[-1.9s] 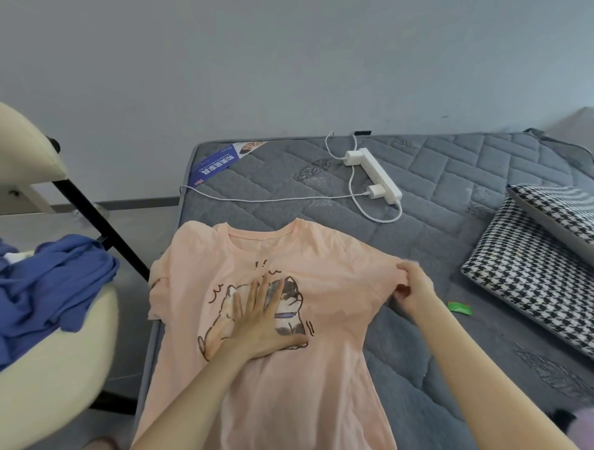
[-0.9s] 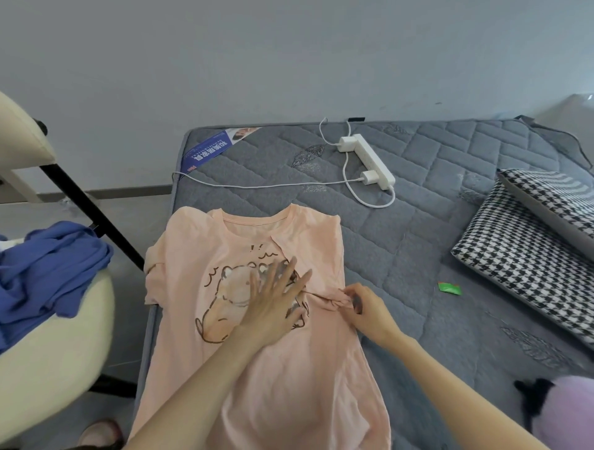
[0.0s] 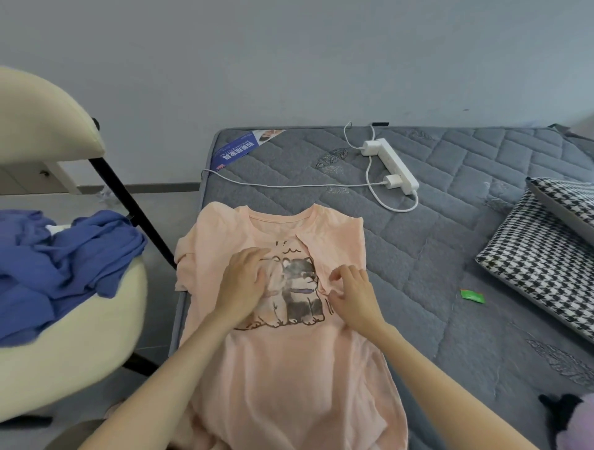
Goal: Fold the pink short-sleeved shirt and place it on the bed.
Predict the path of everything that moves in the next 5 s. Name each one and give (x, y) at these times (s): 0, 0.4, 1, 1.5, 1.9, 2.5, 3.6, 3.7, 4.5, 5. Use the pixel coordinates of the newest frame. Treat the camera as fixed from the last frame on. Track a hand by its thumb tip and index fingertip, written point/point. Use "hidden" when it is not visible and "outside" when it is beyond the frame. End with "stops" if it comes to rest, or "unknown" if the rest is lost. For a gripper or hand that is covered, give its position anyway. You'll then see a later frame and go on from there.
pink short-sleeved shirt: (286, 332) (274, 318) (263, 306) (250, 315) (258, 312) (261, 323) (266, 324) (265, 323) (258, 312) (258, 315)
left hand: (261, 265)/(267, 248) (167, 279)/(166, 287) (157, 265)/(165, 265) (112, 265)/(115, 265) (136, 266)/(139, 263) (218, 270)/(223, 246) (180, 304)/(183, 297) (181, 301)/(182, 297) (180, 306)/(175, 302) (178, 302)/(175, 302)
right hand: (335, 291)/(333, 278) (232, 268)/(226, 252) (220, 273)/(222, 246) (218, 279)/(219, 259) (214, 281)/(216, 262) (267, 245)/(258, 239) (227, 230)/(229, 228) (215, 233)/(224, 243) (186, 223)/(203, 231) (190, 226)/(199, 226)

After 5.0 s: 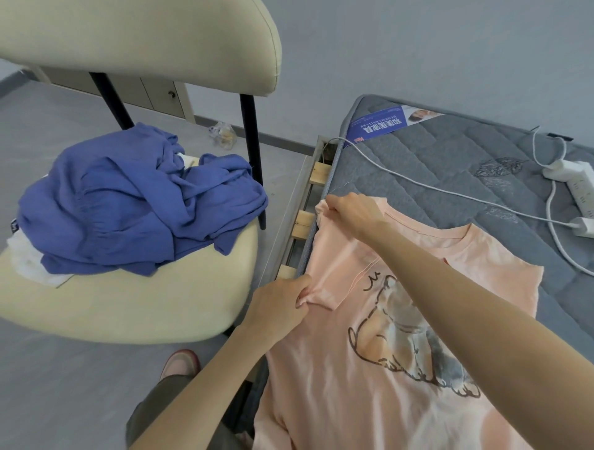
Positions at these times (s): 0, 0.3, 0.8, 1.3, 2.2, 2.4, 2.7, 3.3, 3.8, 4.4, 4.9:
pink short-sleeved shirt: (399, 357) (400, 357) (401, 359) (400, 359) (397, 351) (398, 355) (403, 356) (399, 351) (390, 340) (404, 344) (441, 328)
left hand: (300, 294)/(300, 294) (300, 295)/(299, 296) (313, 302)/(318, 289) (332, 311)/(339, 289) (291, 305)/(285, 312) (304, 309)/(294, 289) (332, 306)/(334, 273) (357, 235)/(370, 211) (354, 244)/(355, 188) (371, 203)/(359, 195) (402, 153)/(393, 156)
right hand: (327, 205)/(337, 209) (333, 188)/(339, 197) (330, 207)/(339, 230) (361, 226)/(362, 225) (326, 200)/(330, 204) (335, 195)/(337, 191) (364, 249)/(352, 241) (487, 289)/(486, 258) (467, 287)/(498, 236) (525, 265)/(522, 267) outside

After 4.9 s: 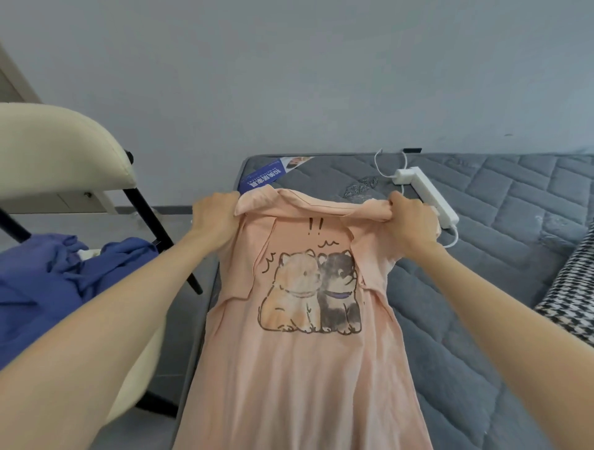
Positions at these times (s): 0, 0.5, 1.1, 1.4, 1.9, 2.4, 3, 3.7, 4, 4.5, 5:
pink short-sleeved shirt: (306, 329) (302, 393) (299, 437) outside outside (300, 420) (290, 410) (303, 404) stops
left hand: (237, 205)/(234, 208) (218, 279)/(222, 269) (216, 416)/(240, 373) (247, 437)/(258, 410) (211, 350)/(225, 371) (222, 300)/(219, 317) (202, 293)/(200, 297) (322, 326)/(319, 299) (321, 324)/(318, 297) (294, 305)/(296, 284) (261, 321)/(247, 297)
right hand: (394, 213)/(396, 212) (411, 290)/(418, 289) (394, 428)/(386, 394) outside/(385, 428) (329, 379)/(322, 381) (270, 308)/(269, 290) (276, 294)/(277, 293) (380, 299)/(378, 320) (410, 296)/(413, 312) (402, 310)/(417, 304) (377, 329)/(381, 325)

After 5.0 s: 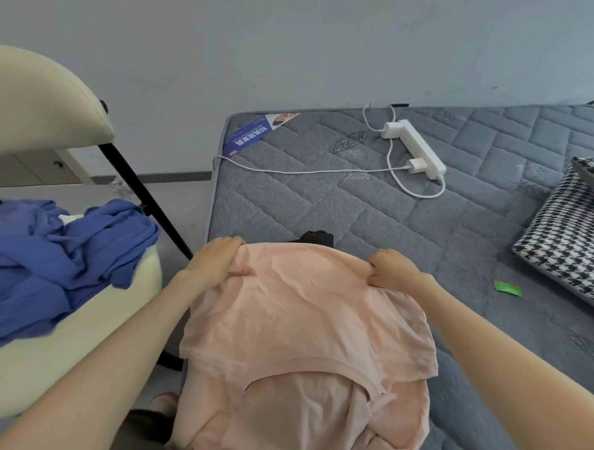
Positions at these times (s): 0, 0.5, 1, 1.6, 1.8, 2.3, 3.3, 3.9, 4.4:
pink short-sleeved shirt: (306, 343) (291, 333) (295, 301) hidden hidden outside (371, 366) (368, 438) (352, 399)
left hand: (259, 270)/(243, 250) (220, 250)/(186, 241) (174, 128)/(76, 108) outside unknown
right hand: (370, 273)/(373, 269) (413, 223)/(410, 222) (542, 104)/(563, 110) unknown

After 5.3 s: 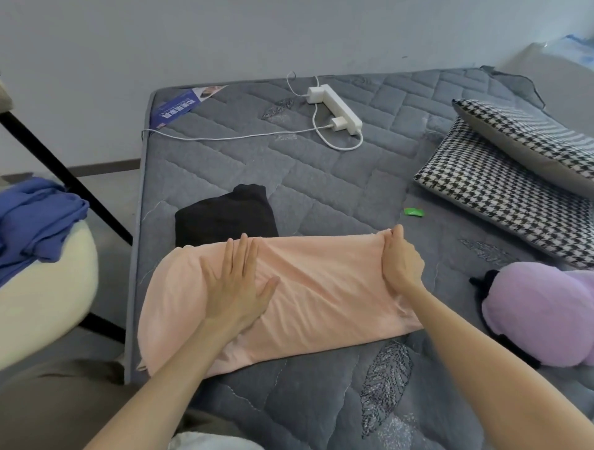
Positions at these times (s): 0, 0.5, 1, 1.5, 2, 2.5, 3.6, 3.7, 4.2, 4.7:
left hand: (276, 273)/(249, 237) (277, 276)/(248, 240) (276, 278)/(250, 240) (276, 278)/(249, 241) (277, 269)/(252, 237) (269, 268)/(255, 241) (176, 246)/(178, 253) (172, 245)/(174, 253) (148, 251)/(153, 258) (178, 270)/(178, 288)
right hand: (397, 236)/(395, 245) (398, 235)/(399, 227) (368, 231)/(370, 233) (380, 238)/(371, 234) (358, 237)/(349, 228) (386, 248)/(394, 231) (254, 256)/(246, 241) (237, 255)/(228, 237) (219, 261)/(214, 241) (227, 284)/(217, 261)

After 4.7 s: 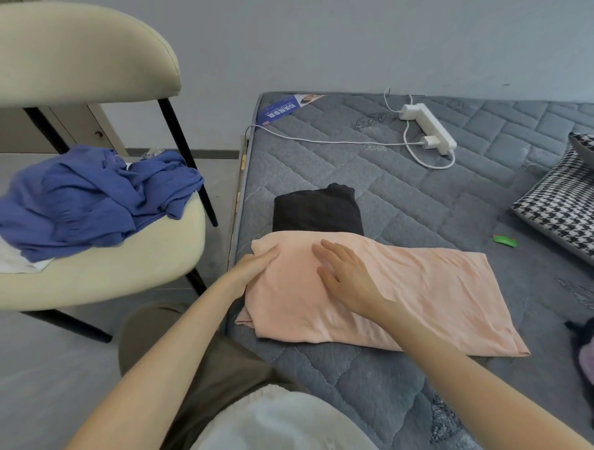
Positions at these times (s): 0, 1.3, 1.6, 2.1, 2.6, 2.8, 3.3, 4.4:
pink short-sleeved shirt: (376, 295) (423, 299) (424, 299) (421, 300) (417, 297) (419, 297) (423, 298) (427, 307)
left hand: (282, 244)/(271, 262) (355, 265)/(356, 242) (362, 276)/(364, 252) (368, 243)/(359, 226) (354, 228)/(349, 236) (351, 229)/(348, 224) (375, 344)/(359, 304) (362, 317)/(349, 320)
right hand: (322, 266)/(315, 244) (412, 269)/(414, 274) (425, 273)/(433, 268) (423, 250)/(428, 246) (425, 248)/(420, 262) (425, 248)/(430, 259) (427, 290)/(439, 293) (422, 301)/(422, 282)

